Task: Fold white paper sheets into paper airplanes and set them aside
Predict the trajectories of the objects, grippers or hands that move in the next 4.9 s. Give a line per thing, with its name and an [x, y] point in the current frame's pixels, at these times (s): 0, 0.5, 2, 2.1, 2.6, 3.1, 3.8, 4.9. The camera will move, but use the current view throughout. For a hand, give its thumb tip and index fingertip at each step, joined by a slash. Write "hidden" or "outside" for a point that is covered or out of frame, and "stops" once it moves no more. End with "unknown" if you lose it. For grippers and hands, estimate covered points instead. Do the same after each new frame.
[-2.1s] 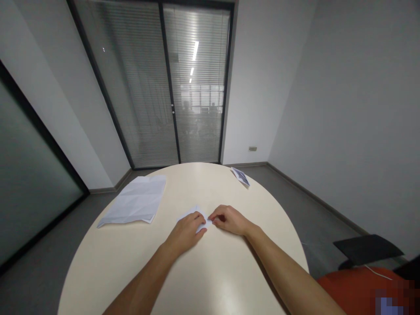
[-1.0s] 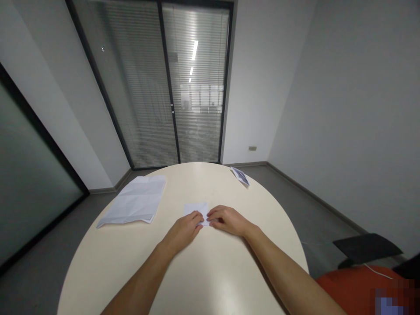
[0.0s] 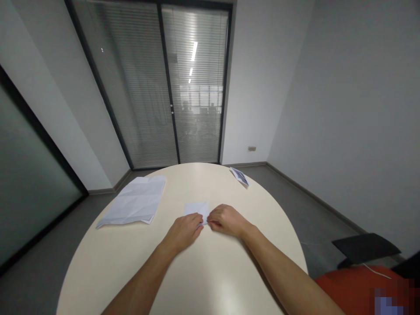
folded white paper: [197, 213] [203, 214] [204, 216] [204, 216] [205, 220] [206, 221] [206, 222] [204, 212]
left hand: [201, 225]/[204, 223] [200, 220]/[205, 220] [189, 213]/[193, 206] [189, 214]/[193, 208] [189, 219]/[197, 218] [191, 226]/[200, 221] [197, 232]/[201, 220] [191, 217]/[196, 209]
right hand: [211, 223]/[208, 225] [213, 219]/[206, 215] [216, 207]/[211, 206] [216, 207]/[210, 208] [215, 211]/[211, 209] [219, 212]/[210, 214] [221, 224]/[211, 217] [217, 213]/[215, 214]

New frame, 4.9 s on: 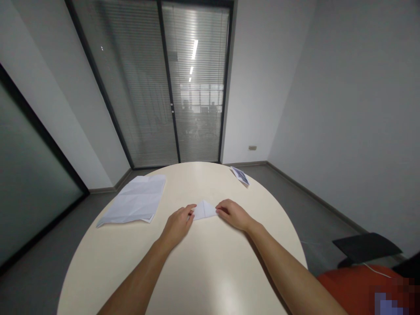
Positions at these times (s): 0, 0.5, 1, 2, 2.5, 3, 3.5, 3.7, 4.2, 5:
left hand: [192, 216]/[197, 207] [194, 218]/[200, 215] [200, 223]/[208, 217] [199, 221]/[206, 216] [197, 222]/[206, 219] [197, 222]/[206, 220] [198, 221]/[205, 219] [198, 221]/[205, 219] [198, 219]/[205, 214] [196, 219]/[205, 214]
right hand: [218, 211]/[216, 212] [217, 213]/[209, 210] [213, 219]/[207, 219] [213, 222]/[207, 221] [214, 220]/[207, 222] [215, 220]/[206, 222] [216, 217]/[208, 218] [214, 218]/[208, 219] [214, 216]/[208, 217] [213, 214]/[209, 213]

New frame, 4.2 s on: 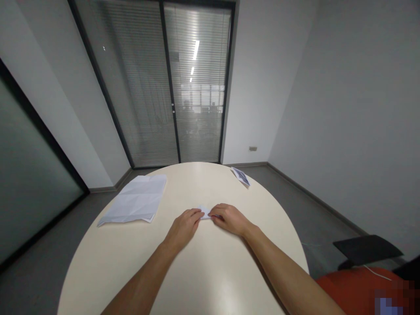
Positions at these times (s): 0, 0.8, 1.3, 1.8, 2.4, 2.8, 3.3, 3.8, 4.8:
left hand: [198, 220]/[205, 215] [196, 220]/[205, 215] [196, 217]/[204, 212] [200, 217]/[205, 209] [197, 218]/[202, 211] [200, 219]/[203, 218] [200, 221]/[202, 218] [198, 214]/[199, 206] [204, 224]/[211, 217]
right hand: [214, 217]/[208, 218] [213, 215]/[209, 214] [215, 212]/[210, 212] [218, 209]/[209, 203] [214, 214]/[206, 211] [213, 225]/[205, 224] [210, 226]/[205, 209] [210, 219]/[206, 205] [211, 218]/[202, 213]

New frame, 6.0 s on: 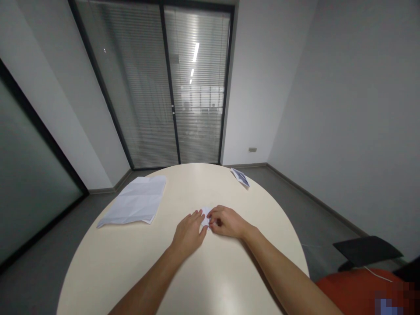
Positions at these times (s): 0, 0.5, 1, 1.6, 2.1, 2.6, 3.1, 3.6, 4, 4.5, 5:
folded white paper: [205, 218] [206, 219] [205, 218] [205, 217] [206, 216] [205, 216] [205, 218] [205, 217] [204, 214] [205, 206] [204, 202]
left hand: [205, 226]/[206, 216] [206, 226]/[206, 216] [204, 223]/[205, 216] [203, 224]/[204, 222] [202, 223]/[204, 216] [200, 213]/[202, 203] [201, 213]/[203, 212] [200, 212]/[203, 213] [193, 208]/[196, 208] [185, 204]/[186, 203] [180, 203]/[180, 202]
right hand: [213, 227]/[211, 228] [211, 226]/[204, 209] [211, 219]/[203, 216] [213, 227]/[212, 228] [211, 223]/[207, 207] [212, 212]/[206, 203] [212, 213]/[205, 208] [213, 211]/[208, 211] [217, 206]/[214, 205] [223, 198]/[223, 198] [228, 196]/[228, 197]

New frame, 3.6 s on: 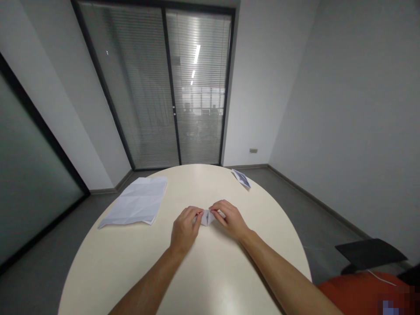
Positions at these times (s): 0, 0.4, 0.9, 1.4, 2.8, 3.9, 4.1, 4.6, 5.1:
folded white paper: [206, 218] [205, 215] [206, 207] [206, 203] [205, 222] stops
left hand: [201, 213]/[204, 214] [194, 209]/[197, 209] [186, 205]/[187, 204] [181, 204]/[181, 203] [205, 229]/[206, 213] [203, 226]/[207, 215] [202, 223]/[206, 216] [201, 223]/[204, 216] [200, 220]/[204, 213]
right hand: [214, 212]/[209, 212] [218, 207]/[215, 206] [224, 199]/[224, 199] [229, 197]/[229, 198] [213, 218]/[207, 216] [211, 225]/[205, 222] [211, 224]/[206, 218] [212, 225]/[207, 216] [212, 222]/[207, 214]

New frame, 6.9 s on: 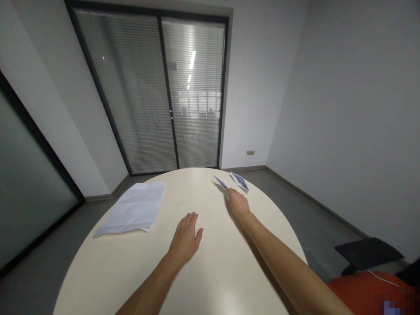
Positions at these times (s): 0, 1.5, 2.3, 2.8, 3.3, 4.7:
folded white paper: [222, 186] [233, 184] stops
creased white paper sheet: [134, 208] [134, 208] [134, 208] [140, 207] [146, 205] [201, 228]
left hand: [199, 229]/[198, 216] [159, 218]/[156, 210] [158, 218]/[156, 218] [152, 221]/[155, 214] [159, 212]/[169, 201] [195, 237]/[198, 224]
right hand: [234, 198]/[227, 193] [223, 208]/[220, 204] [223, 208]/[221, 203] [223, 209]/[221, 203] [222, 208]/[219, 203] [211, 220]/[210, 217]

